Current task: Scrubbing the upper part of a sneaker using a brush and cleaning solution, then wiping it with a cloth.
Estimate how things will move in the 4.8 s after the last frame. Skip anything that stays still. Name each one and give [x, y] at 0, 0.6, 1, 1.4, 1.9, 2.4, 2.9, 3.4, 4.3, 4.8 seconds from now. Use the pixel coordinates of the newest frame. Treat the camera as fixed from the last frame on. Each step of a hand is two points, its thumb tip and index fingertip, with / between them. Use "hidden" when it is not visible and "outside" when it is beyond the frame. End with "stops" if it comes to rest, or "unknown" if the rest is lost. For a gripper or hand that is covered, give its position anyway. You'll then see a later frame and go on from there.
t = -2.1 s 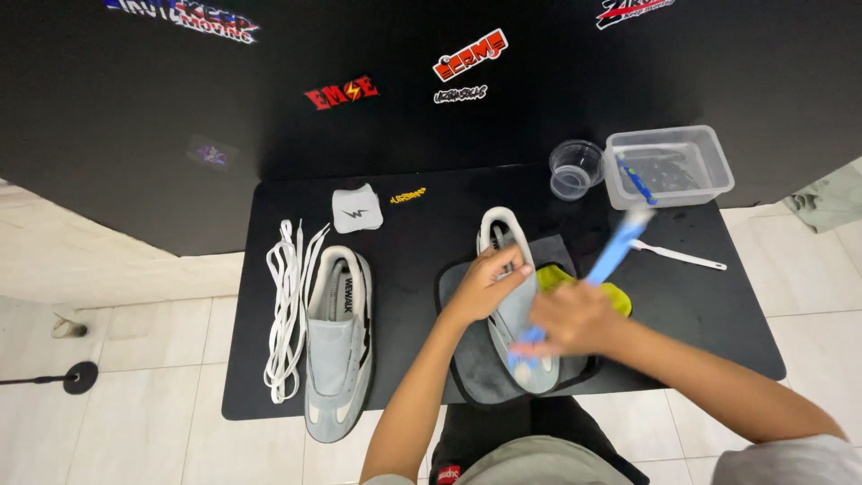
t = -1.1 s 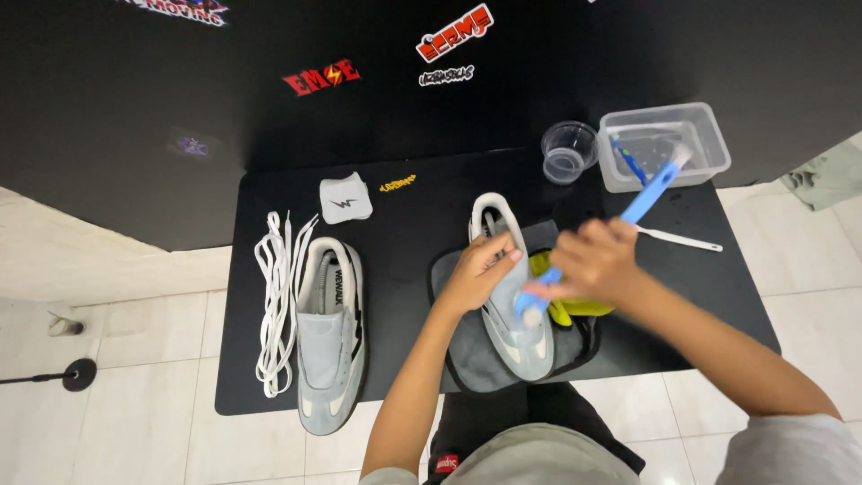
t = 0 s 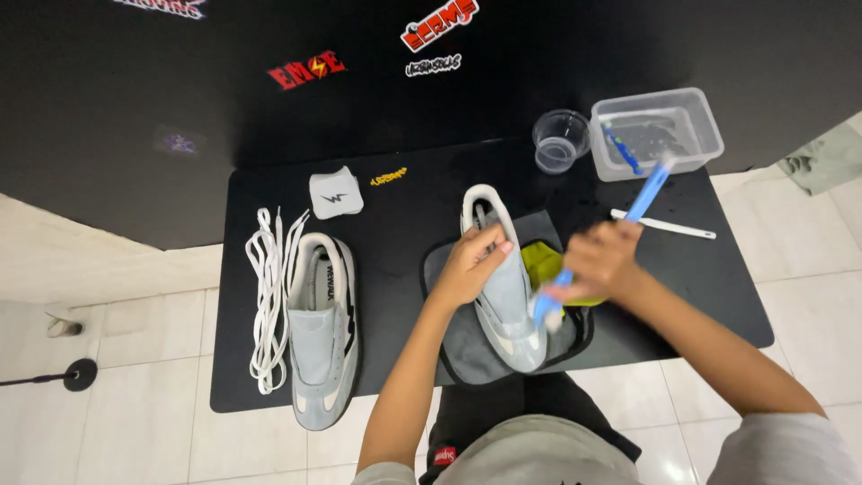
grey and white sneaker: [504, 282] [501, 284] [504, 283] [504, 282] [502, 283] [477, 284] stops
long blue scrub brush: [603, 242] [513, 308] [536, 283] [578, 257] [580, 275] [548, 299] [540, 253] [549, 205] [521, 256] [496, 248]
left hand: [510, 248]/[499, 258] [513, 247]/[501, 257] [512, 248]/[500, 259] [513, 248]/[501, 257] [512, 247]/[499, 259] [497, 247]/[484, 254] [490, 243]/[478, 255] [486, 238]/[480, 252] [440, 228]/[500, 242] [419, 235]/[488, 256]
right hand: [537, 310]/[581, 286] [483, 337]/[490, 323] [494, 330]/[504, 313] [520, 319]/[547, 299] [525, 330]/[557, 307] [501, 356]/[529, 328] [487, 309]/[516, 286] [477, 263]/[513, 245] [469, 313]/[499, 292] [453, 294]/[480, 276]

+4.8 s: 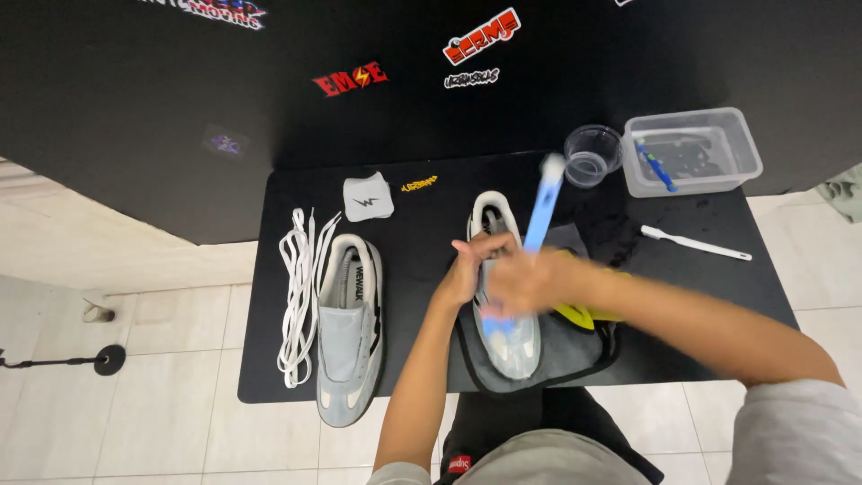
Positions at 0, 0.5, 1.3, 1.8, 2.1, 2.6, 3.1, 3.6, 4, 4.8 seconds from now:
long blue scrub brush: [528, 253] [577, 195] [589, 207] [587, 237] [585, 235] [624, 232] [645, 243] [648, 253] [642, 260] [642, 260]
yellow microfiber cloth: [580, 304] [580, 304] [580, 304] [580, 304] [580, 304] [580, 304] [580, 304] [580, 304] [567, 287] [498, 284]
left hand: [451, 237]/[517, 261] [453, 240]/[527, 253] [465, 240]/[527, 261] [467, 236]/[528, 250] [469, 236]/[528, 251] [462, 242]/[517, 267] [451, 251]/[505, 267] [455, 253]/[511, 267] [457, 249]/[512, 266] [446, 255]/[520, 239]
right hand: [483, 297]/[510, 280] [509, 252]/[541, 244] [520, 265]/[557, 253] [516, 296]/[558, 281] [518, 296]/[553, 281] [556, 249]/[588, 247] [621, 234]/[619, 215] [625, 245]/[618, 231] [564, 314]/[579, 295] [481, 313]/[505, 310]

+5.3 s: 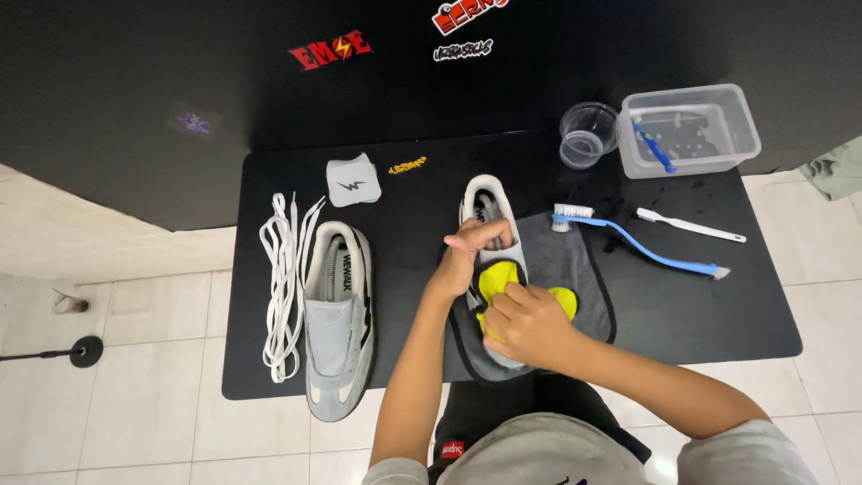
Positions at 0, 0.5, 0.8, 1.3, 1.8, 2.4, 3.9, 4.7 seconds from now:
yellow microfiber cloth: [523, 296] [582, 333] [525, 294] [554, 312] [547, 289] [557, 309] [536, 344] [565, 327]
left hand: [449, 245]/[515, 250] [477, 235]/[509, 252] [518, 245]/[509, 251] [521, 256]/[499, 252] [518, 251]/[503, 253] [518, 250]/[505, 250] [516, 248]/[500, 251] [517, 248]/[492, 252]
right hand: [482, 325]/[498, 322] [581, 323]/[600, 335] [514, 289]/[534, 279] [552, 311]/[557, 291] [540, 300]/[527, 290] [526, 316]/[530, 323] [507, 381]/[498, 380] [529, 352]/[521, 348]

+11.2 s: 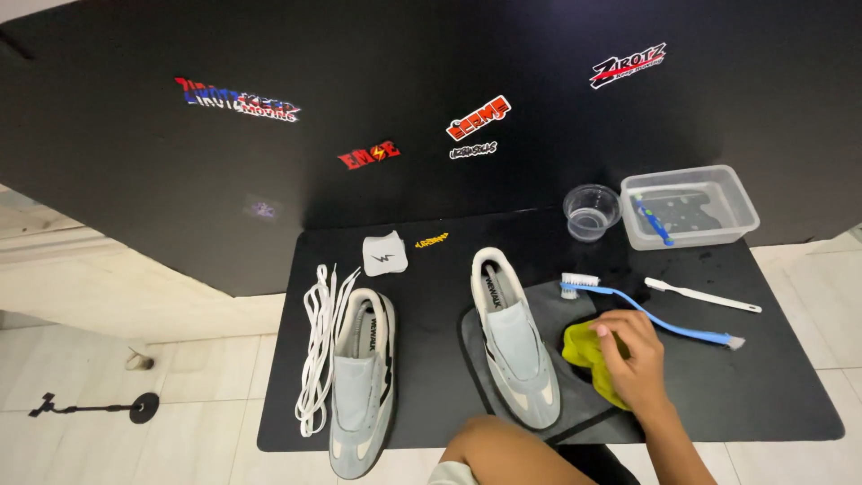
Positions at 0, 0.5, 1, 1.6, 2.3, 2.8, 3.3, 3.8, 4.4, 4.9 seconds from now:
long blue scrub brush: [651, 315] [651, 315] [651, 315] [634, 305] [769, 239] [767, 226] [773, 236] [772, 206] [774, 215] [783, 215]
right hand: [601, 326]/[591, 331] [600, 328]/[590, 333] [619, 310]/[621, 305] [604, 288]/[602, 285] [698, 215]/[720, 209] [691, 215]/[714, 211] [713, 211]/[727, 197] [742, 185]/[760, 168] [731, 212]/[727, 194] [743, 206]/[743, 190]

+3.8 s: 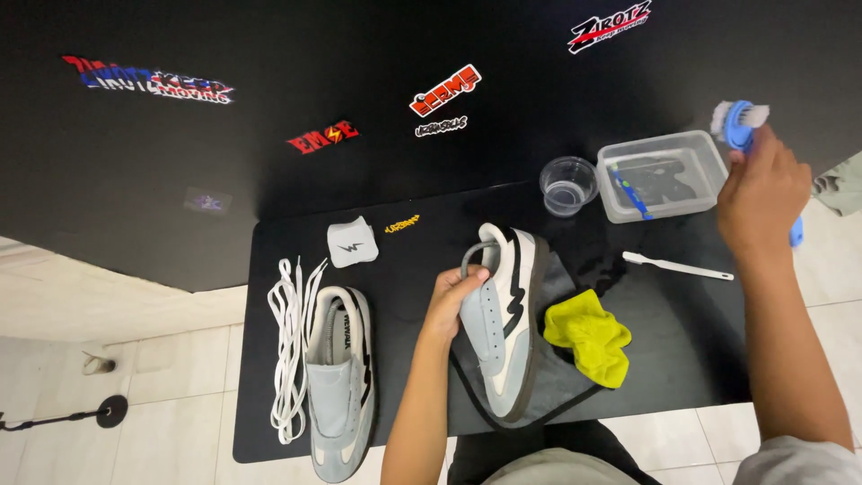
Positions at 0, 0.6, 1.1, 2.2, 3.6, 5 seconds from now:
long blue scrub brush: [765, 174] [765, 183] [775, 183] [542, 295] [543, 279] [601, 249]
left hand: [486, 274]/[486, 279] [494, 294]/[484, 293] [500, 308]/[486, 303] [501, 302]/[493, 303] [500, 291]/[495, 298] [497, 288]/[496, 297]
right hand: [735, 152]/[753, 133] [720, 179]/[717, 161] [734, 174]/[734, 157] [499, 339]/[521, 326] [497, 305]/[520, 302] [542, 256]/[558, 264]

